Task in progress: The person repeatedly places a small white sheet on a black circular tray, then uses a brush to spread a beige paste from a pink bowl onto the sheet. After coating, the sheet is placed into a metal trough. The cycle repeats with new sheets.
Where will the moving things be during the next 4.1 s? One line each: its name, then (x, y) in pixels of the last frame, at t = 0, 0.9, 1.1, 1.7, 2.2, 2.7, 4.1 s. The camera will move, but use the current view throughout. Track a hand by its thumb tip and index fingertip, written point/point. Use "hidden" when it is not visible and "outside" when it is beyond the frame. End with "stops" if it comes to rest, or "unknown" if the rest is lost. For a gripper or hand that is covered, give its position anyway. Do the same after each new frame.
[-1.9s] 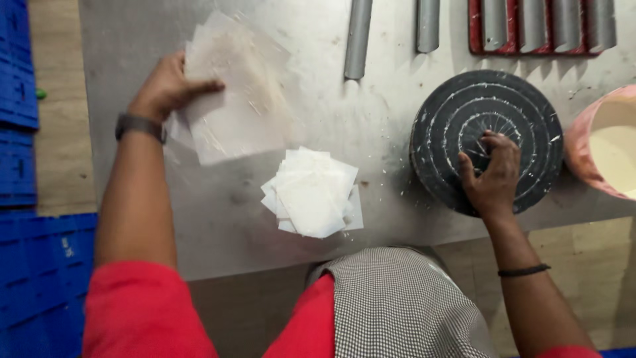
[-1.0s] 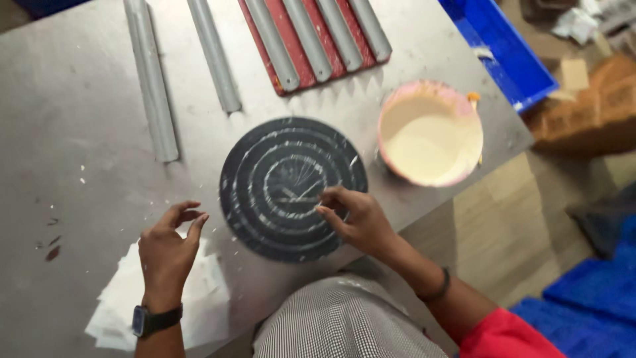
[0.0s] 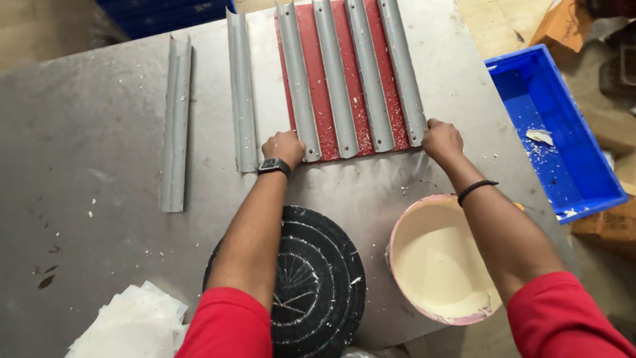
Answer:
red tray with four metal troughs: (351, 78) (352, 116) stops
grey metal trough: (176, 124) (196, 115) (204, 116) (221, 135) (215, 156) stops
grey metal trough: (241, 92) (241, 92) (253, 91) (257, 119) (256, 142) stops
wooden brush with orange bristles: (508, 275) (508, 275) (508, 275) (508, 275) (508, 275) (525, 245) (586, 283)
left hand: (298, 141)/(296, 141) (216, 168)/(176, 146) (225, 170)/(197, 152) (261, 181)/(225, 167) (219, 254)/(217, 238) (243, 287)/(239, 281) outside
right hand: (422, 125)/(425, 124) (280, 144)/(299, 125) (248, 145)/(269, 94) (275, 180)/(286, 138) (487, 247)/(494, 243) (503, 231)/(514, 230) (554, 252)/(574, 239)

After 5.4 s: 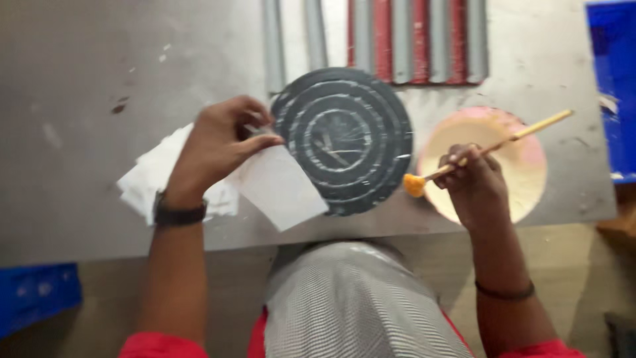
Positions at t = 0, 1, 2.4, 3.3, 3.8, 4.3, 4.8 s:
wooden brush with orange bristles: (491, 149) (503, 183) (399, 202) (570, 216) (518, 214) (514, 208) (596, 197)
pink bowl of beige paste: (482, 167) (482, 167) (482, 167) (482, 167) (473, 160) (477, 151) (483, 149)
small translucent white sheet: (278, 182) (339, 144) (343, 140) stops
left hand: (277, 141)/(264, 123) (343, 152)/(329, 115) (301, 123)/(356, 105) (266, 118)/(247, 101) (269, 130)/(263, 112) (273, 127)/(261, 108) (281, 125)/(267, 119)
right hand: (477, 150)/(459, 165) (495, 182)/(483, 178) (361, 182)/(365, 174) (544, 206)/(541, 206) (504, 206)/(491, 219) (516, 198)/(488, 208) (576, 202)/(554, 201)

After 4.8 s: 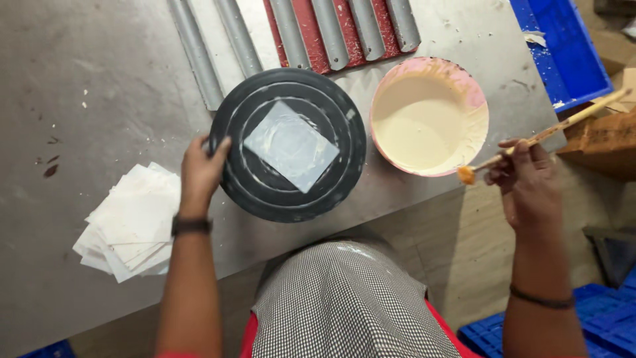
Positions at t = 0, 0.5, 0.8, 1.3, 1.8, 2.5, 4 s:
wooden brush with orange bristles: (542, 135) (504, 146) (504, 129) (488, 105) (396, 131) (351, 148) (513, 105)
left hand: (228, 142)/(213, 139) (290, 127)/(263, 93) (292, 135)/(260, 103) (295, 131)/(261, 99) (303, 133)/(279, 102) (306, 175)/(276, 118) (283, 153)/(258, 122)
right hand: (525, 144)/(506, 148) (470, 148)/(466, 141) (462, 136)/(465, 128) (458, 115)/(460, 107) (379, 149)/(375, 144) (347, 158)/(364, 167) (507, 96)/(500, 90)

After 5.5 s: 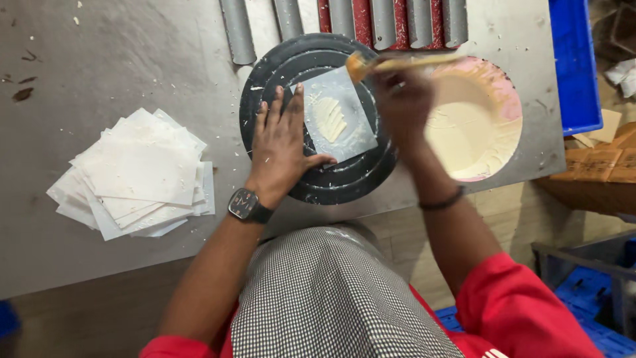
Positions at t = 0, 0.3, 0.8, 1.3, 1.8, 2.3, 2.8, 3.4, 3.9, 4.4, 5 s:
wooden brush with orange bristles: (407, 63) (487, 114) (537, 143) (375, 95) (387, 81) (393, 97) (492, 107) (543, 143) (374, 98) (392, 72) (374, 107)
small translucent white sheet: (333, 114) (334, 113) (316, 118) (323, 119) (323, 119) (323, 119) (324, 124) (331, 115) stops
left hand: (335, 166)/(295, 87) (335, 185)/(298, 107) (318, 158)/(282, 79) (324, 161)/(282, 92) (331, 160)/(287, 95) (322, 160)/(284, 93) (323, 169)/(281, 99) (309, 169)/(280, 87) (330, 168)/(289, 91) (330, 167)/(290, 90) (324, 170)/(289, 89)
right hand: (376, 74)/(378, 66) (459, 123)/(462, 117) (510, 134)/(518, 123) (336, 109)/(342, 102) (341, 101)/(341, 96) (347, 110)/(349, 107) (437, 108)/(441, 101) (523, 126)/(529, 118) (339, 108)/(345, 100) (347, 90)/(351, 84) (346, 112)/(354, 107)

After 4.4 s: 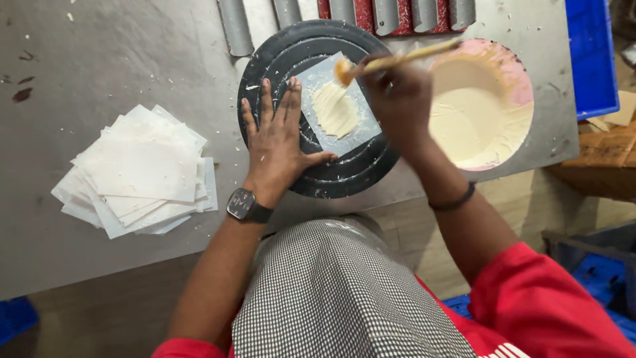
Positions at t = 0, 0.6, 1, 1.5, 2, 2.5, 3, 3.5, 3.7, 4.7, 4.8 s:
wooden brush with orange bristles: (397, 59) (385, 96) (427, 85) (476, 114) (522, 102) (377, 61) (392, 72) (423, 82) (425, 94) (415, 74) (381, 108)
small translucent white sheet: (336, 105) (336, 105) (334, 108) (330, 104) (322, 110) (323, 109) (323, 109) (323, 109) (324, 115) (331, 108) (331, 108)
left hand: (334, 161)/(291, 81) (328, 164)/(290, 80) (328, 166)/(289, 80) (324, 143)/(295, 64) (313, 161)/(276, 74) (334, 157)/(281, 78) (329, 159)/(280, 75) (326, 161)/(277, 79) (324, 175)/(274, 104) (329, 159)/(294, 76) (326, 158)/(296, 74)
right hand: (351, 79)/(354, 73) (350, 103)/(358, 97) (374, 95)/(377, 90) (456, 122)/(460, 115) (486, 102)/(481, 96) (337, 73)/(343, 69) (352, 86)/(354, 82) (367, 91)/(371, 88) (367, 99)/(372, 94) (366, 88)/(368, 87) (349, 113)/(357, 108)

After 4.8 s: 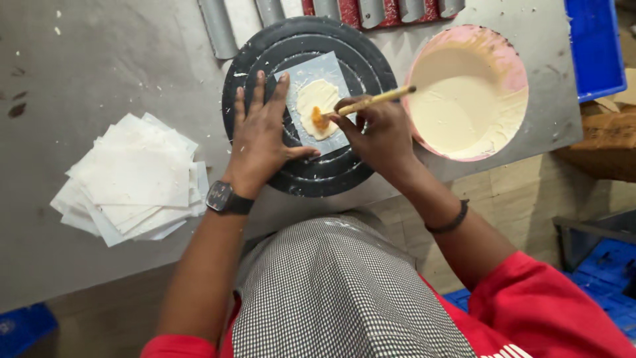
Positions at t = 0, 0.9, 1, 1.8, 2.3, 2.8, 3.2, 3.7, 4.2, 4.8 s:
wooden brush with orange bristles: (364, 103) (599, 57) (569, 104) (537, 88) (537, 88) (537, 88) (537, 88) (537, 88) (537, 88) (514, 93)
small translucent white sheet: (318, 105) (310, 109) (310, 110) (259, 105) (286, 118) (245, 40) (238, 13) (214, 22) stops
small translucent white sheet: hidden hidden hidden hidden hidden hidden hidden (143, 169) (299, 114) (312, 109)
left hand: (318, 157)/(281, 73) (281, 78)/(277, 57) (282, 77)/(277, 63) (210, 99)/(245, 86) (248, 112)/(282, 100) (195, 116)/(218, 91) (145, 177)/(129, 172) (145, 185)/(91, 169) (264, 95)/(255, 75) (278, 98)/(267, 70)
right hand: (337, 110)/(344, 104) (590, 63)/(576, 72) (559, 91)/(553, 103) (285, 141)/(285, 135) (307, 115)/(299, 98) (260, 33)/(274, 35) outside (296, 51)/(299, 38) (397, 120)/(399, 110) (500, 85)/(499, 100)

